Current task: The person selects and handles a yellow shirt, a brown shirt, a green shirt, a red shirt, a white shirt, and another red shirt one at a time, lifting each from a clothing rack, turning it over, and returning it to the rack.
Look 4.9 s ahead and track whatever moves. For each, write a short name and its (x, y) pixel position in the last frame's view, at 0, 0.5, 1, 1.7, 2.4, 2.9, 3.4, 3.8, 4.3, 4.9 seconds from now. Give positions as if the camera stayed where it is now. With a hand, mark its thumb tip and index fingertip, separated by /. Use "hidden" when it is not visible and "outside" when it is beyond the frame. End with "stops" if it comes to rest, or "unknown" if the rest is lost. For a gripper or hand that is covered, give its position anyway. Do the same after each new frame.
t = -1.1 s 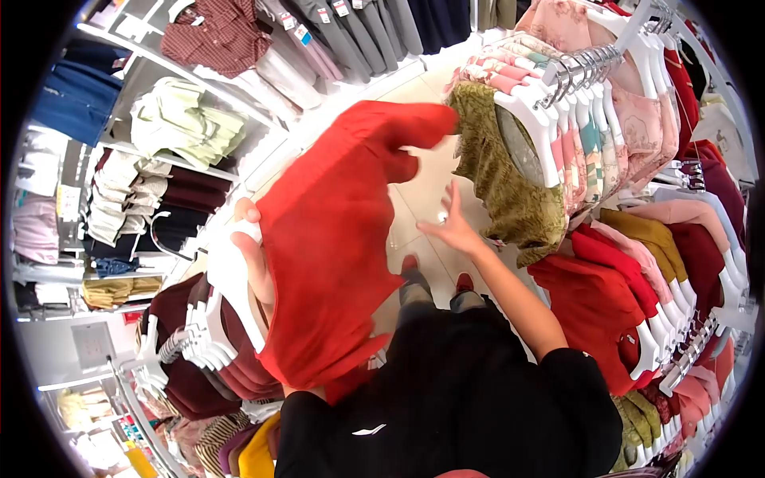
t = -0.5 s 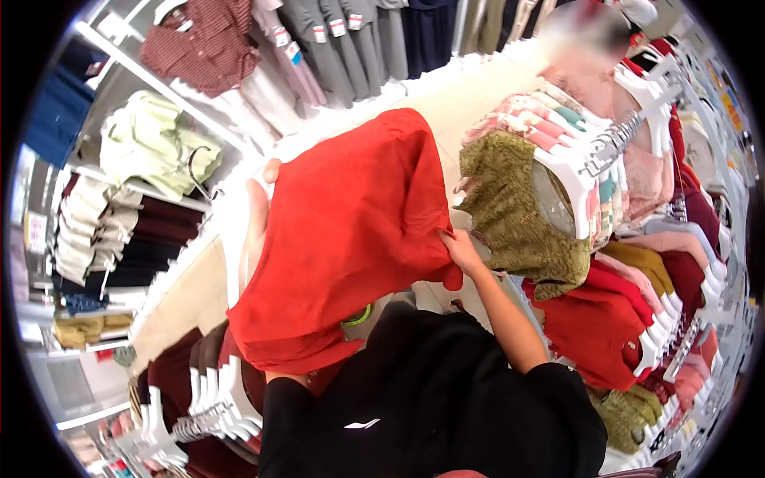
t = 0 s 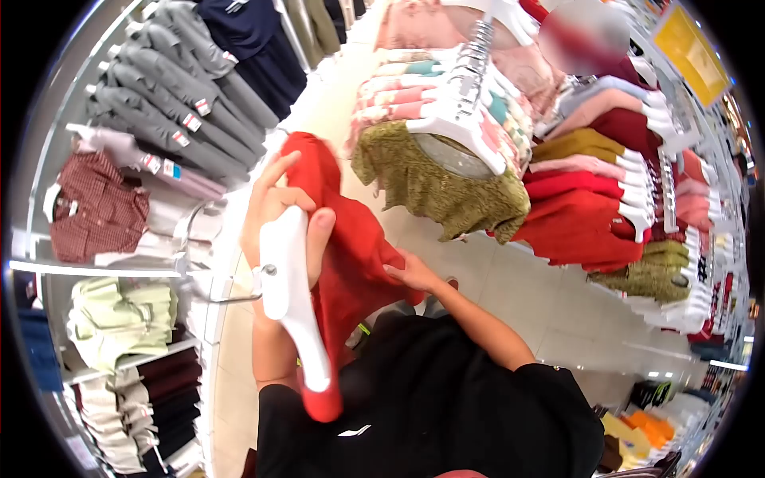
red shirt on a white hanger: (343, 261) (383, 235) (332, 222) (318, 144) (398, 228) (532, 324) (581, 354) (633, 353) (617, 376) (630, 420)
left hand: (326, 207)/(305, 206) (261, 146)/(254, 124) (191, 145)/(176, 146) (211, 114)/(213, 113) (347, 169)/(349, 158) (500, 274)/(498, 271) (577, 358)/(587, 347) (603, 370)/(595, 382) (561, 403)/(551, 405) (605, 371)/(604, 368)
right hand: (382, 268)/(382, 251) (416, 251)/(394, 244) (434, 299)/(421, 291) (427, 284)/(417, 267) (455, 263)/(457, 259) (550, 356)/(581, 341) (594, 393)/(595, 407) (649, 406)/(642, 408) (638, 410)/(628, 414) (675, 425)/(670, 420)

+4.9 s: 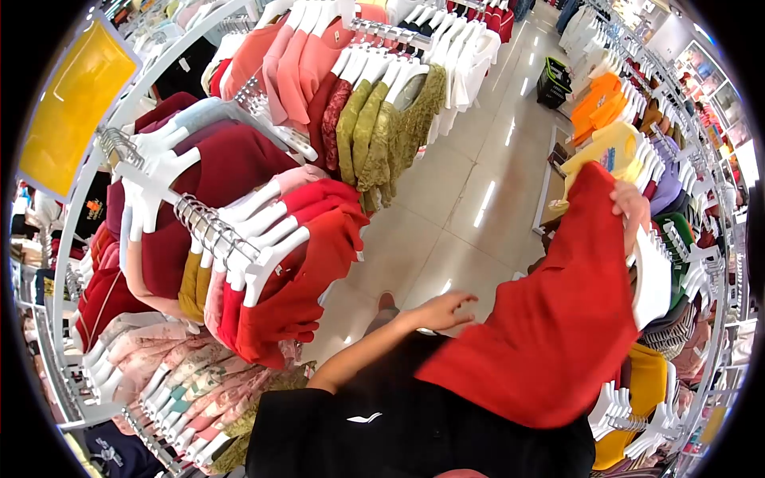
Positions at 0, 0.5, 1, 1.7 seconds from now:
red shirt on a white hanger: (559, 325) (530, 234) (525, 180) (452, 104)
left hand: (473, 319)/(475, 300) (470, 254)/(446, 210) (461, 195)/(452, 185) (430, 125)/(418, 112)
right hand: (632, 218)/(618, 215) (551, 135)/(547, 153) (497, 94)/(503, 104) (443, 74)/(447, 75)

